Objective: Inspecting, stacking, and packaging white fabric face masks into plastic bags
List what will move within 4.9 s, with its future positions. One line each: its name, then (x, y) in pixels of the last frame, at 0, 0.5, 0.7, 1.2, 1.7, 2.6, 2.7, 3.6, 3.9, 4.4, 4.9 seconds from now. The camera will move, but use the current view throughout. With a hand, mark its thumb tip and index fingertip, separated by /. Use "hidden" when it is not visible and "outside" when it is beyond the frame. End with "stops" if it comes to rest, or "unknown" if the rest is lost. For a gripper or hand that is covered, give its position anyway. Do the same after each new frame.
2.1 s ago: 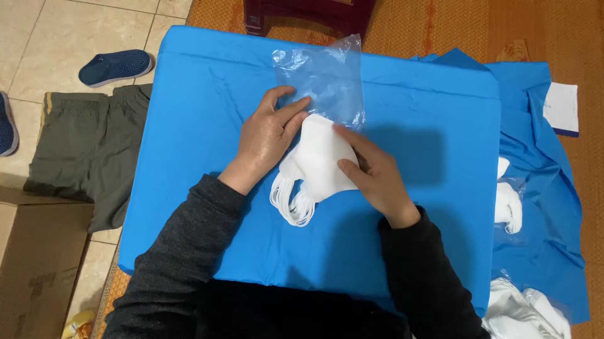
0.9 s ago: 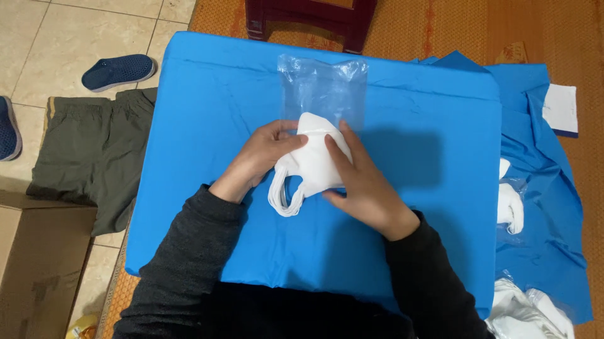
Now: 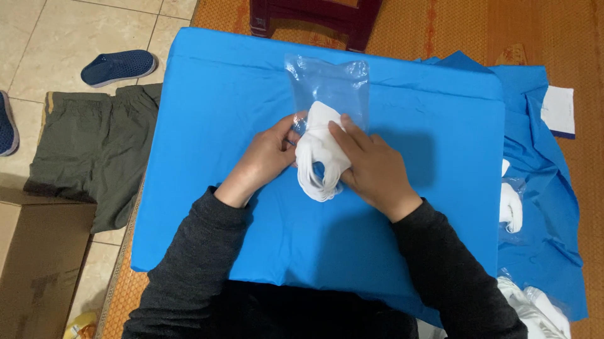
stack of white face masks: (323, 149) (327, 129) (328, 114) (313, 91) (323, 97) (324, 95) (324, 95) (328, 100) (325, 106) (328, 109) (332, 113)
clear plastic bag: (328, 98) (325, 102) (321, 103) (310, 97) (322, 103) (325, 103) (325, 103) (325, 109) (323, 113) (325, 117) (329, 122)
left hand: (302, 148)/(304, 115) (295, 144)/(294, 108) (294, 147)/(291, 106) (297, 145)/(272, 96) (285, 142)/(275, 91) (311, 151)/(295, 110) (310, 151)/(310, 133) (304, 140)/(301, 95) (307, 142)/(287, 89) (299, 137)/(305, 104) (314, 135)/(309, 123)
right hand: (338, 161)/(330, 126) (335, 137)/(311, 118) (338, 131)/(302, 103) (313, 113)/(282, 83) (336, 147)/(322, 111) (331, 151)/(334, 114) (332, 151)/(335, 114) (336, 155)/(338, 119) (307, 171)/(304, 153) (304, 180)/(307, 159) (316, 188)/(312, 167)

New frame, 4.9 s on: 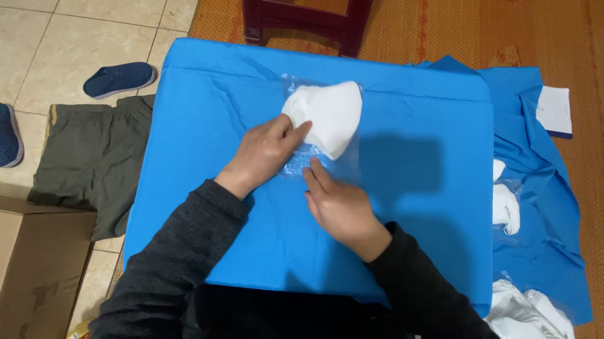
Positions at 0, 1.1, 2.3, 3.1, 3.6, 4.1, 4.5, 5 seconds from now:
stack of white face masks: (324, 117) (330, 121) (333, 148) hidden hidden hidden hidden hidden
clear plastic bag: (322, 126) (329, 130) (330, 151) hidden hidden hidden hidden hidden
stack of white face masks: hidden hidden (525, 288) (525, 288) (527, 284) (518, 311) (513, 316) (473, 177)
clear plastic bag: hidden hidden (527, 288) (527, 288) (529, 284) (520, 311) (514, 314) (474, 171)
left hand: (307, 139)/(303, 127) (304, 170)/(300, 155) (322, 178)/(325, 136) (268, 165)/(272, 143) (282, 167)/(289, 150) (301, 172)/(309, 155) (304, 175)/(314, 158) (329, 164)/(336, 139)
right hand: (309, 191)/(305, 170) (354, 183)/(347, 175) (356, 171)/(363, 131) (460, 177)/(471, 159) (519, 276)/(579, 289) (537, 316)/(587, 324) (545, 278)/(593, 264) (449, 174)/(520, 125)

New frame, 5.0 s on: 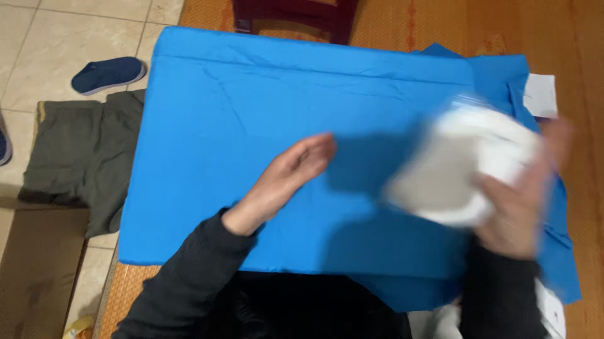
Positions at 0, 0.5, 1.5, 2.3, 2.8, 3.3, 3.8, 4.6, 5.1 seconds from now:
stack of white face masks: (464, 168) (316, 116) (326, 108) (377, 103) (431, 115) stops
clear plastic bag: (464, 162) (320, 112) (316, 104) (244, 62) (223, 100) (213, 92) stops
white face mask: hidden hidden hidden hidden hidden hidden (443, 106) (340, 125) (337, 128)
left hand: (324, 160)/(330, 135) (292, 113)/(293, 96) (231, 86)/(275, 58) outside (210, 31)/outside (304, 131)/(313, 126) (303, 135)/(313, 132) (297, 132)/(295, 107) (292, 132)/(296, 125)
right hand: (441, 166)/(508, 117) (350, 128)/(392, 82) (346, 132)/(346, 109) (390, 122)/(406, 92) (448, 121)/(470, 97) (448, 122)/(475, 95) (455, 123)/(477, 97) (369, 133)/(373, 110) (364, 134)/(358, 125)

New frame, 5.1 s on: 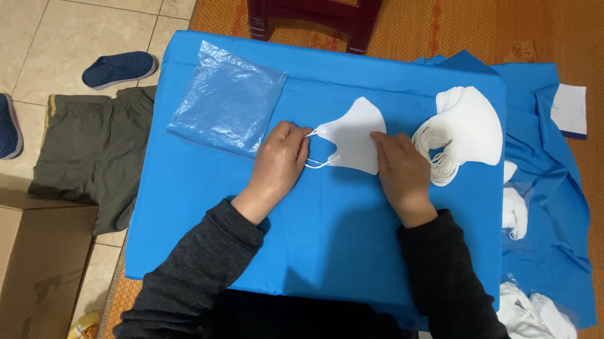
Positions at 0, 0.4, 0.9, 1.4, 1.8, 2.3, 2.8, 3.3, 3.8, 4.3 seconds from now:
white face mask: hidden hidden hidden hidden hidden (475, 120) (472, 123) (443, 129) (360, 135) (353, 138)
left hand: (306, 139)/(311, 132) (301, 138)/(308, 128) (304, 137)/(309, 123) (304, 137)/(309, 125) (304, 137)/(309, 125) (305, 138)/(310, 126) (305, 138)/(309, 126) (326, 156)/(314, 104) (309, 141)/(314, 120) (303, 141)/(311, 129)
right hand: (382, 144)/(376, 133) (379, 148)/(376, 135) (476, 138)/(515, 117) (469, 140)/(504, 121) (471, 141)/(507, 120) (471, 141)/(518, 110) (475, 143)/(504, 131) (483, 142)/(481, 138) (391, 142)/(400, 117) (379, 145)/(376, 132)

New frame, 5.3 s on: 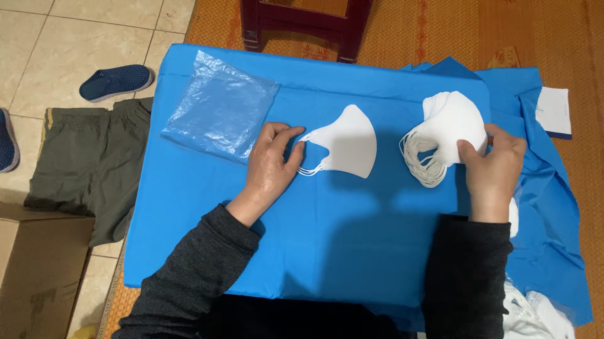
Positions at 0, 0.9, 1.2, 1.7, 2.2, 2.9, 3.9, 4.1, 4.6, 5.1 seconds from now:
white face mask: (455, 126) (413, 143) (357, 136) (345, 142) (346, 143) (346, 143) (346, 143) (346, 143) (346, 143) hidden
white face mask: hidden hidden hidden hidden hidden (453, 128) (451, 129) (452, 129) (450, 127) (356, 142)
left hand: (301, 144)/(301, 127) (321, 164)/(308, 112) (309, 152)/(308, 118) (301, 150)/(307, 132) (303, 148)/(302, 130) (301, 143)/(303, 126) (301, 144)/(304, 128) (301, 144)/(304, 128) (301, 144)/(304, 128) (332, 170)/(333, 164)
right hand: (461, 144)/(489, 125) (445, 147)/(454, 147) (384, 147)/(390, 126) (374, 147)/(373, 129) (386, 145)/(383, 133) (462, 141)/(486, 123) (462, 141)/(474, 134) (462, 140)/(468, 138) (472, 136)/(476, 136) (384, 146)/(390, 151)

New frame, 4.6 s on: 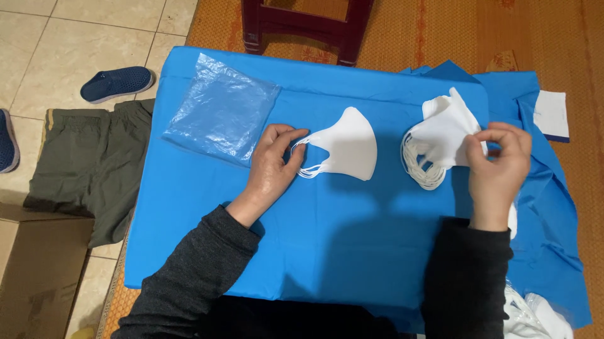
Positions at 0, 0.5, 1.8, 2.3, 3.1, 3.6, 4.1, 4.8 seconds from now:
white face mask: (450, 130) (358, 144) (346, 144) stops
white face mask: hidden hidden hidden hidden (451, 130) (451, 129) (457, 128) (436, 139)
left hand: (302, 146)/(306, 130) (333, 172)/(334, 166) (303, 152)/(309, 135) (307, 148)/(305, 127) (304, 147)/(306, 130) (304, 147)/(307, 130) (304, 148)/(307, 131) (323, 157)/(317, 125)
right hand: (472, 139)/(475, 138) (385, 148)/(390, 153) (372, 151)/(368, 140) (452, 134)/(462, 116) (462, 145)/(479, 134) (464, 145)/(473, 142) (464, 145)/(494, 118) (471, 135)/(466, 130)

